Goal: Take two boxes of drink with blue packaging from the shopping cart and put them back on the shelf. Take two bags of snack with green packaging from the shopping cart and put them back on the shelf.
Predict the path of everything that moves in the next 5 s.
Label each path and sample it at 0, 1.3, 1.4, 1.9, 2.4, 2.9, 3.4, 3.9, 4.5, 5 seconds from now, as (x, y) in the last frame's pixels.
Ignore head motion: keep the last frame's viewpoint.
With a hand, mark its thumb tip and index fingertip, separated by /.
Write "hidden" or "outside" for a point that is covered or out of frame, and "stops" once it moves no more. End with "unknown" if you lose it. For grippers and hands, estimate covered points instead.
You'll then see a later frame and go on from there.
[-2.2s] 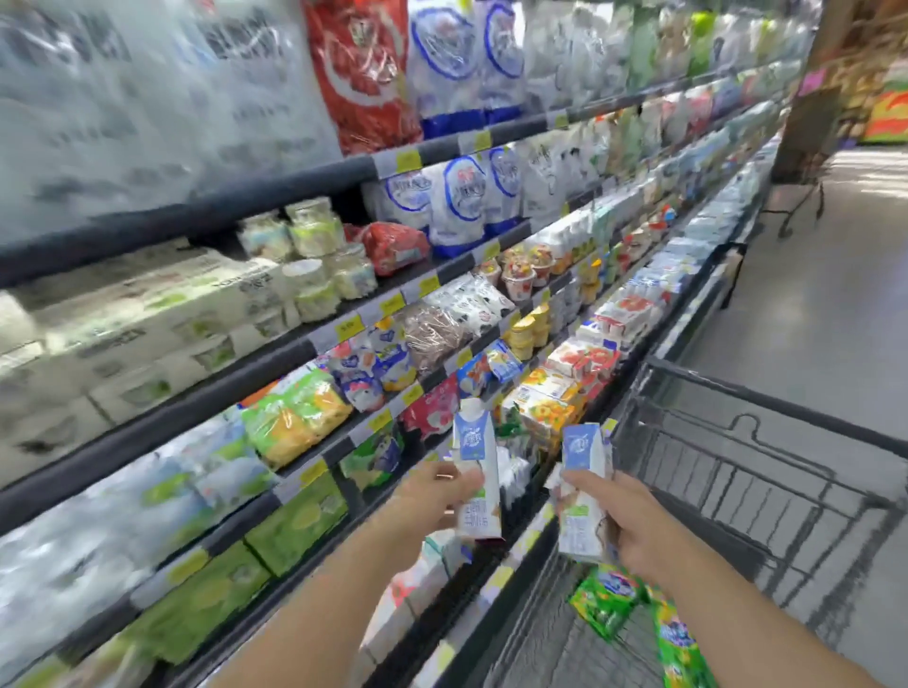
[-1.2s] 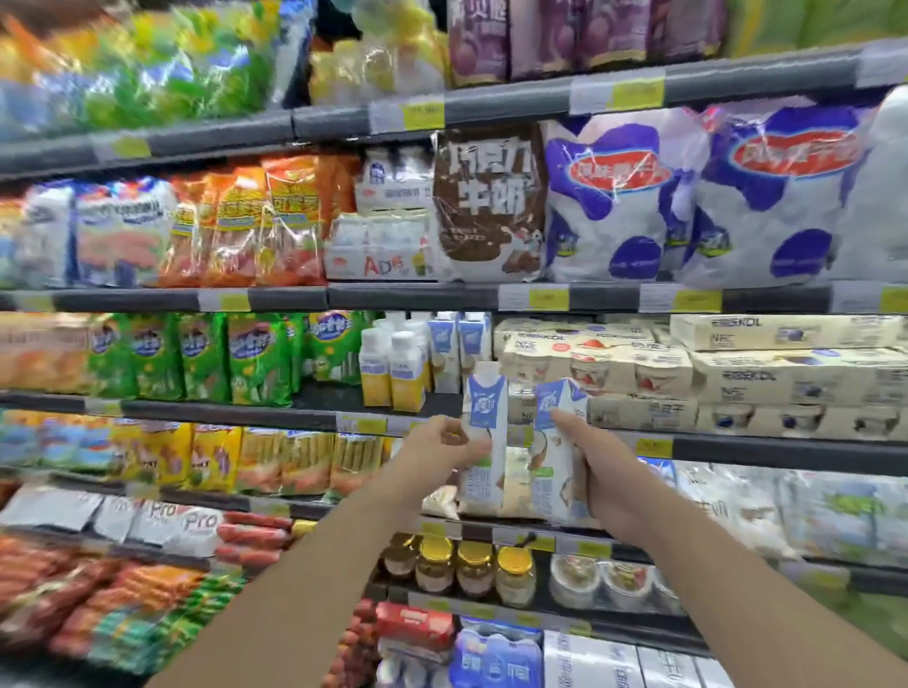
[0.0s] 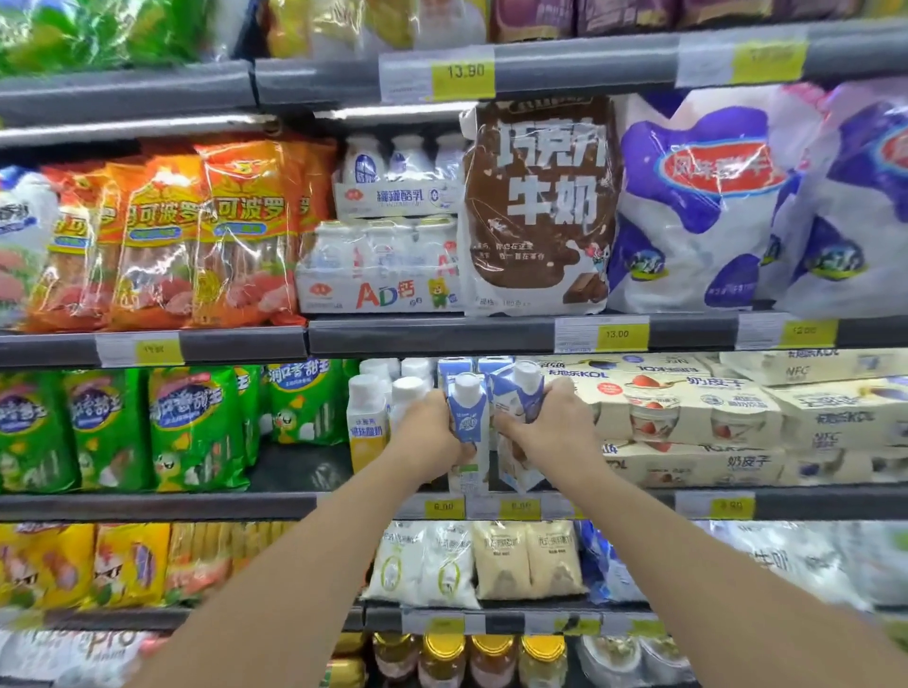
left hand: (475, 451)/(463, 419) (449, 419)/(448, 384) (450, 418)/(449, 383) (449, 416)/(447, 375) (469, 429)/(449, 381) (685, 510)/(649, 451) outside unknown
right hand: (495, 412)/(536, 401) (490, 428)/(528, 381) (491, 428)/(529, 379) (488, 430)/(529, 378) (494, 414)/(529, 388) (758, 529)/(824, 491) outside unknown

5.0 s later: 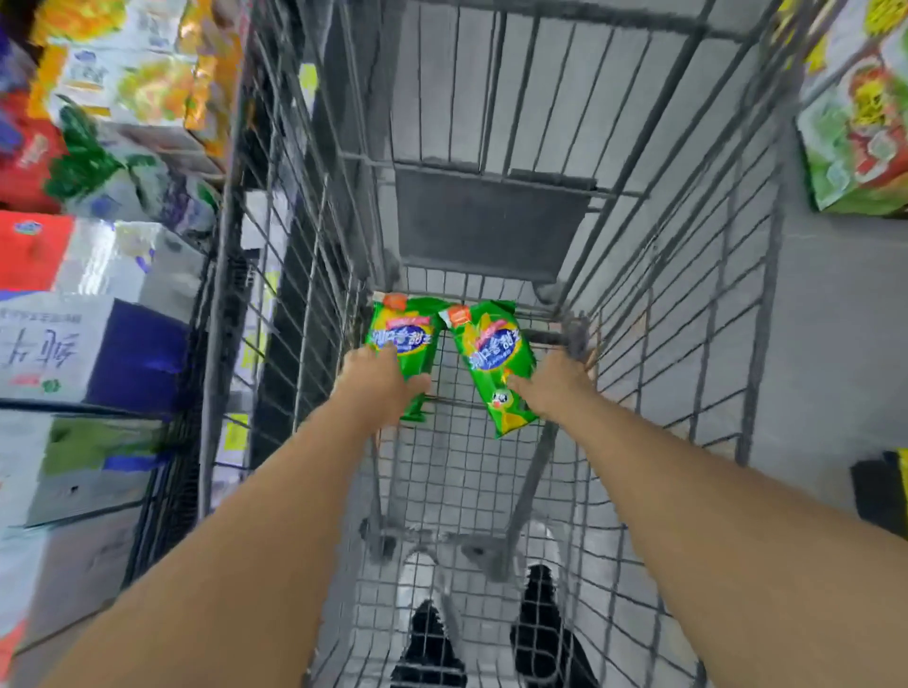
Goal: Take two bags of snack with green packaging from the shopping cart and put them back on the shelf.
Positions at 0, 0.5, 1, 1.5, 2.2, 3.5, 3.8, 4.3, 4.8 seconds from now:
green snack bag: (404, 349) (422, 359) (426, 358) (432, 375) hidden hidden hidden hidden hidden
left hand: (428, 372)/(382, 349) (435, 363)/(392, 350) (433, 358)/(387, 360) (457, 381)/(428, 378) unknown
right hand: (507, 380)/(535, 386) (487, 380)/(527, 373) (482, 377)/(511, 377) (485, 378)/(512, 380) unknown

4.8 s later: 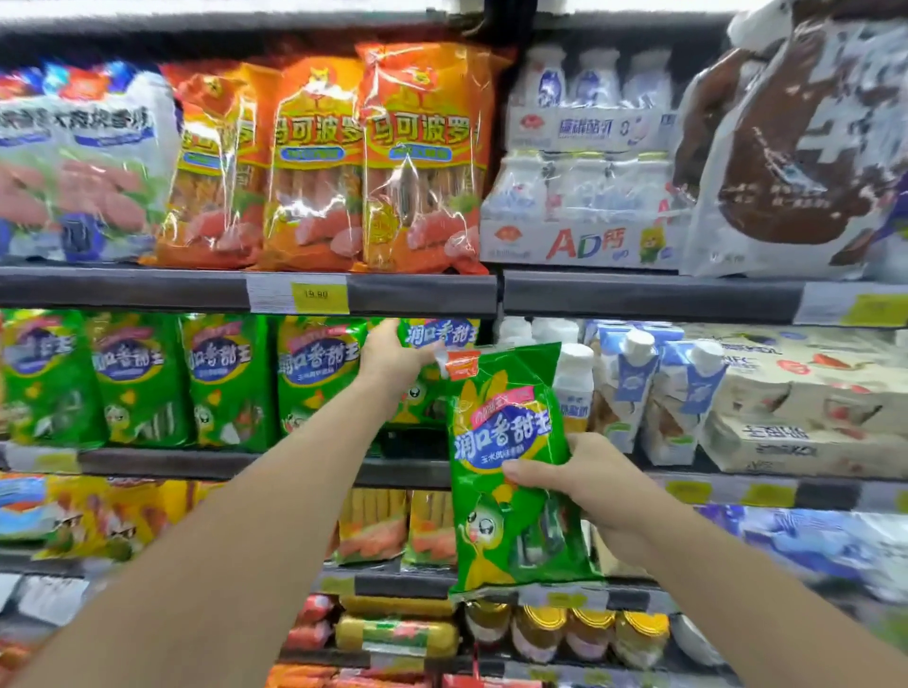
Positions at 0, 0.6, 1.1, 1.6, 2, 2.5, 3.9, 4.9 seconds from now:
green snack bag: (430, 366) (397, 368) hidden hidden hidden hidden hidden hidden
green snack bag: (514, 468) (462, 419) (424, 384) stops
left hand: (439, 342)/(396, 317) (380, 383)/(388, 346) (412, 439)/(371, 360) (417, 438)/(394, 423) (520, 429)/(496, 376) (526, 421)/(500, 383) (662, 381)/(607, 326) (667, 395)/(609, 323)
right hand: (501, 471)/(506, 460) (448, 426)/(474, 403) (421, 362)/(446, 356) (445, 418)/(470, 425) (569, 450)/(593, 435) (560, 441)/(573, 443) (672, 449)/(681, 453) (668, 450)/(686, 447)

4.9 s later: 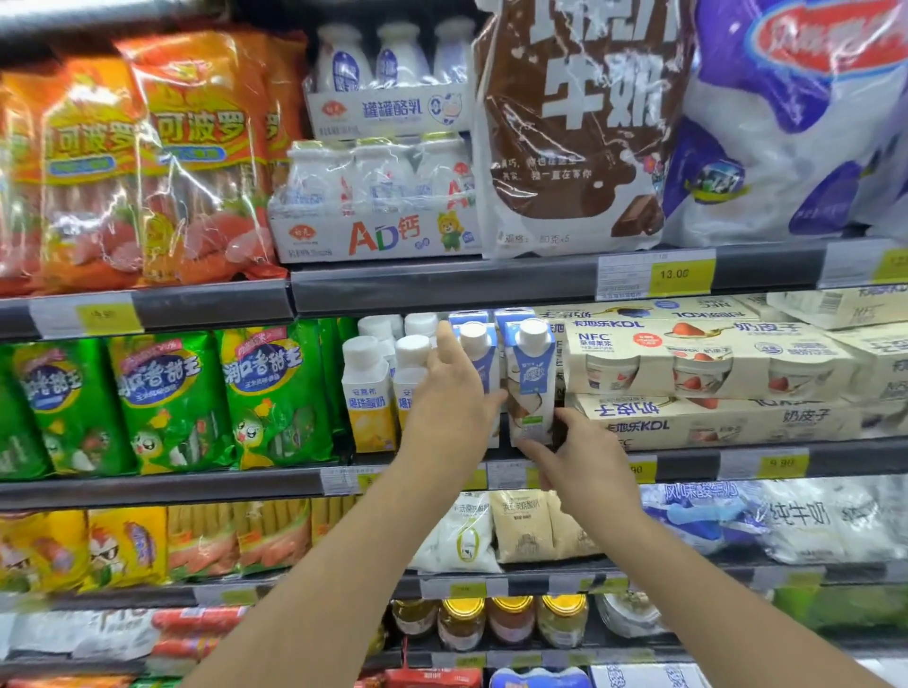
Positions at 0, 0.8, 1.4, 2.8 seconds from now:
yellow and white yogurt bottle: (369, 394) (362, 390) (348, 359) (368, 396)
left hand: (502, 381)/(439, 313) (384, 409)/(351, 388) (436, 386)/(389, 314) (386, 402)/(351, 367)
right hand: (519, 436)/(541, 431) (462, 457)/(472, 456) (507, 453)/(512, 453) (522, 423)/(555, 391)

